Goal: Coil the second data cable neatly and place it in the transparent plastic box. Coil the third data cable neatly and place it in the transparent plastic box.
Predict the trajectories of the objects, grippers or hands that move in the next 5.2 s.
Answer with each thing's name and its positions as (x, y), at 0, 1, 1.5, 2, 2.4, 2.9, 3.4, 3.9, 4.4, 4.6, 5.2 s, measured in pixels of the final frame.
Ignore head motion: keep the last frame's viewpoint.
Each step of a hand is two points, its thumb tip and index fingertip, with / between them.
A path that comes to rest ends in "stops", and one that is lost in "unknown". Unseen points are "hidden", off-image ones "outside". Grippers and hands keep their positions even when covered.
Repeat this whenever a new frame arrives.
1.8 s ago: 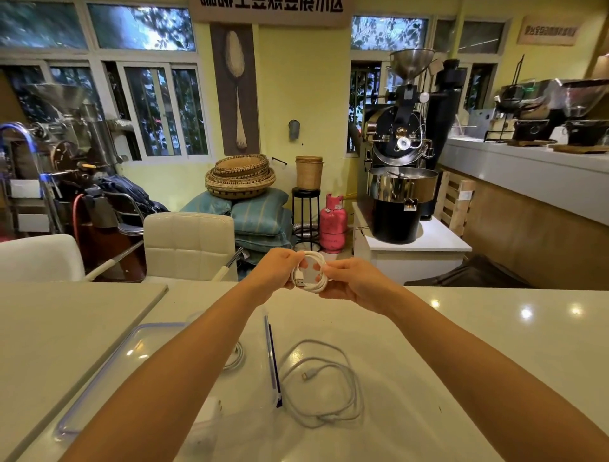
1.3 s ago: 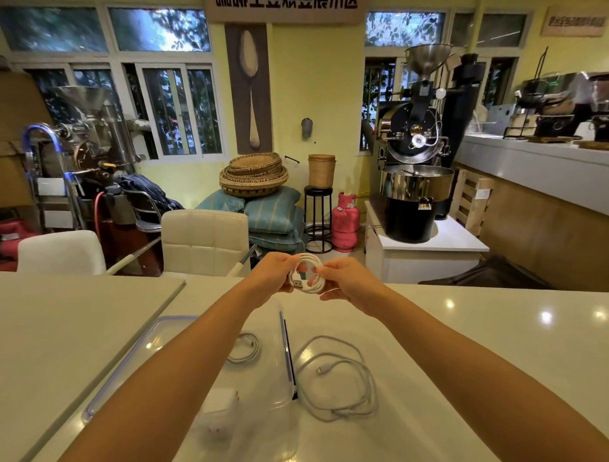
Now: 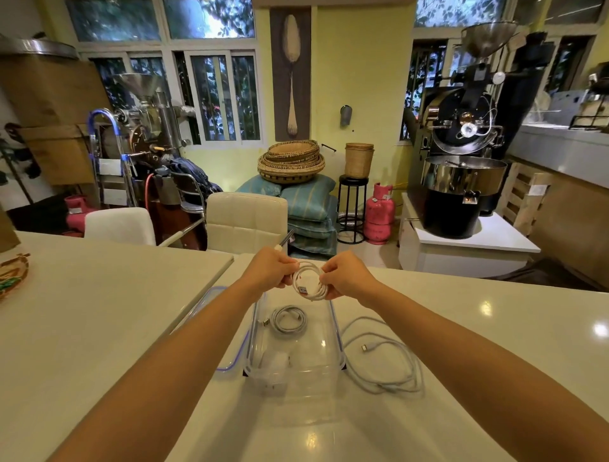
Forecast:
white USB data cable: (310, 282) (305, 357) (306, 365) (310, 371) stops
light grey data cable: (383, 357) (383, 357) (383, 357) (383, 357) (383, 357) (383, 357) (383, 357) (383, 361) (386, 336) (394, 308) (432, 288)
left hand: (297, 263)/(300, 270) (299, 337)/(299, 335) (305, 354)/(295, 340) (301, 351)/(298, 362) (300, 345)/(301, 356) (309, 324)/(309, 328) (374, 315)/(378, 311) (388, 344)/(382, 329) (394, 311)/(404, 313) (420, 270)/(424, 276) (494, 194)/(521, 190)
right hand: (322, 280)/(317, 283) (315, 346)/(323, 353) unknown

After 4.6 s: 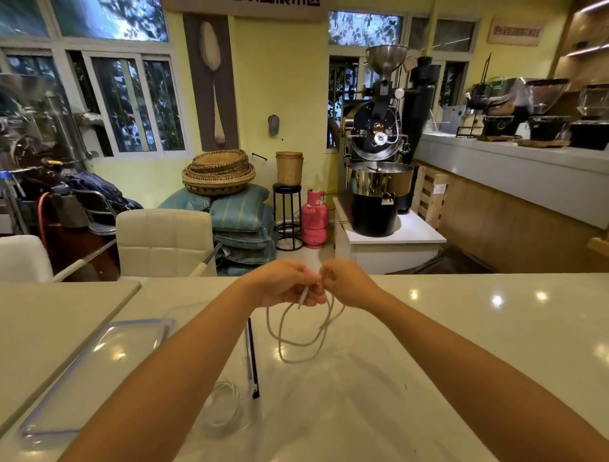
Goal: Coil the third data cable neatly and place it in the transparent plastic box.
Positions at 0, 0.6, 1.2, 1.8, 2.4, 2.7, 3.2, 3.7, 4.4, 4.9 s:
light grey data cable: (303, 319) (327, 296) (357, 286) (400, 241) (370, 240) (328, 260) (310, 264) (323, 268) (356, 253) (346, 235)
left hand: (319, 279)/(321, 285) (361, 204)/(379, 199) (348, 174)/(347, 170) (334, 226)/(331, 237) (332, 207)/(331, 229) (323, 204)/(323, 224) (335, 179)/(341, 200) (320, 185)/(322, 197) (343, 255)/(335, 269) (338, 215)/(338, 234)
right hand: (320, 278)/(318, 280) (343, 209)/(331, 204) (323, 245)/(313, 241) (382, 211)/(369, 216) (379, 232)/(360, 234) (362, 222)/(361, 206) (332, 201)/(316, 203) (311, 255)/(305, 244) (352, 210)/(352, 212) (339, 226)/(335, 230)

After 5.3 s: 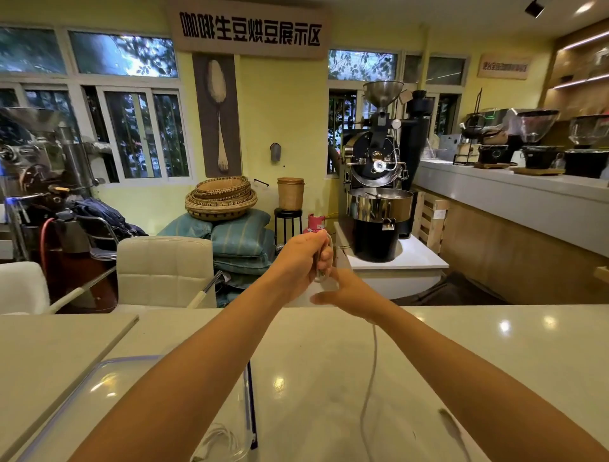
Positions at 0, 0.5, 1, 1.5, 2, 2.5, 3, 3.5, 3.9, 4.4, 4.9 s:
light grey data cable: (325, 267) (318, 261) (333, 258) (336, 250) (326, 243) (307, 240) (287, 242) (337, 243) (338, 250) (326, 244) (323, 241)
transparent plastic box with blue latches: (205, 412) (205, 412) (209, 412) (219, 419) (222, 424) (226, 427) stops
left hand: (326, 231)/(330, 247) (322, 225)/(325, 234) (338, 228)/(336, 239) (340, 236)/(333, 235) (332, 239)/(328, 237) (307, 237)/(308, 227) (276, 246)/(278, 241) (341, 251)/(335, 266) (342, 226)/(348, 249) (325, 212)/(342, 220) (330, 216)/(331, 224)
right hand: (309, 295)/(305, 278) (313, 281)/(309, 289) (318, 279)/(309, 288) (334, 274)/(336, 273) (347, 245)/(346, 243) (355, 245)/(364, 264) (325, 231)/(321, 239) (352, 185)/(349, 185) (340, 237)/(336, 233) (312, 269)/(301, 271) (324, 256)/(318, 250)

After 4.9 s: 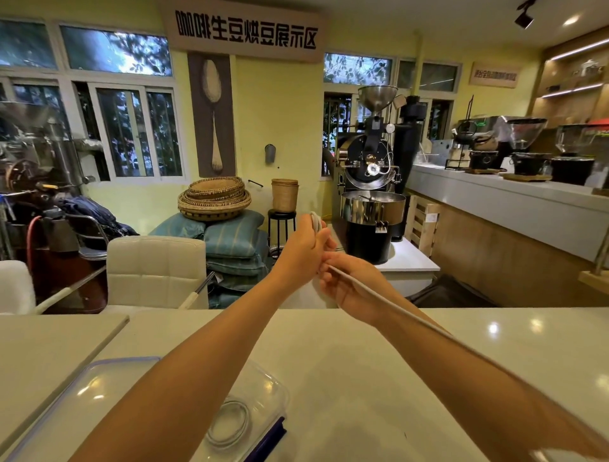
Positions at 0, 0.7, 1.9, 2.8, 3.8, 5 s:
light grey data cable: (318, 243) (330, 258) (323, 236) (332, 256) (302, 254) (307, 267)
left hand: (325, 219)/(327, 226) (329, 255)/(330, 273) (322, 202)/(332, 209) (327, 253)/(337, 272) (301, 231)/(310, 243) (309, 241)/(327, 253)
right hand: (319, 258)/(313, 252) (339, 226)/(341, 235) (316, 259)/(323, 264) (355, 218)/(349, 225) (322, 288)/(305, 284) (311, 258)/(306, 247)

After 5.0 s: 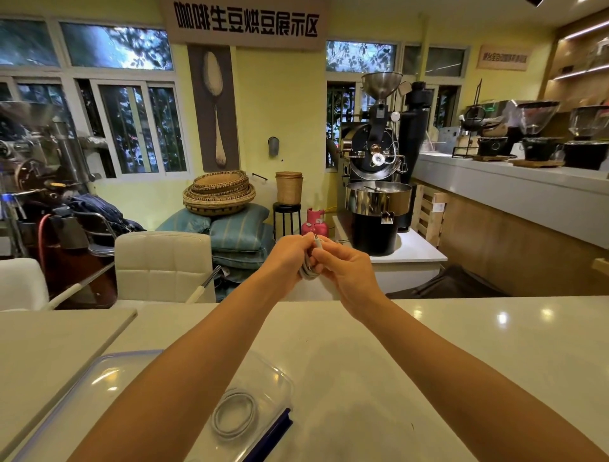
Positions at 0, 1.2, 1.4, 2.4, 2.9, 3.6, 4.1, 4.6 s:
light grey data cable: (310, 259) (308, 244) (301, 245) (297, 262) (292, 275) (253, 320) (224, 407) (223, 431)
transparent plastic box with blue latches: (226, 422) (226, 422) (226, 422) (226, 422) (226, 422) (226, 422) (226, 422) (206, 450)
left hand: (312, 232)/(331, 245) (308, 234)/(305, 239) (300, 231)/(296, 238) (296, 241)/(296, 258) (297, 255)/(293, 274) (256, 314)/(253, 315) (222, 405)/(212, 402) (227, 442)/(212, 448)
right hand: (314, 249)/(309, 238) (311, 243)/(303, 244) (317, 237)/(309, 228) (303, 254)/(296, 243) (299, 268)/(290, 252) (260, 316)/(259, 310) (232, 394)/(227, 387) (237, 427)/(231, 415)

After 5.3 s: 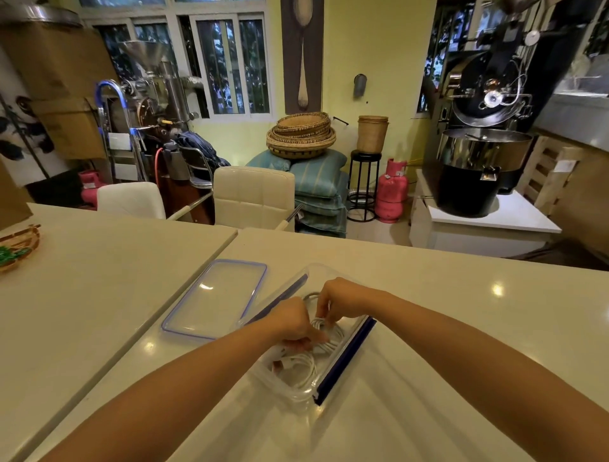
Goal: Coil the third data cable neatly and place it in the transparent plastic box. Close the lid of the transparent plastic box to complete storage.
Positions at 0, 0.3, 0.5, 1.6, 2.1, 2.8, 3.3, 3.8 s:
light grey data cable: (325, 334) (324, 325) (322, 320) (316, 323) stops
transparent plastic box with blue latches: (309, 338) (309, 328) (306, 326) (298, 328) stops
clear lid with blue rim: (216, 299) (216, 299) (216, 299) (216, 299) (214, 300) (211, 265) (279, 272) (295, 308)
left hand: (329, 336)/(309, 334) (324, 322)/(309, 331) (320, 316)/(303, 314) (189, 280)/(184, 279) (183, 289)/(181, 291) (191, 269)/(179, 267) (251, 269)/(241, 269) (264, 295)/(254, 300)
right hand: (324, 323)/(317, 318) (315, 308)/(308, 307) (306, 304)/(300, 303) (243, 252)/(247, 241) (229, 274)/(243, 265) (236, 242)/(251, 235) (317, 260)/(324, 251) (340, 295)/(340, 295)

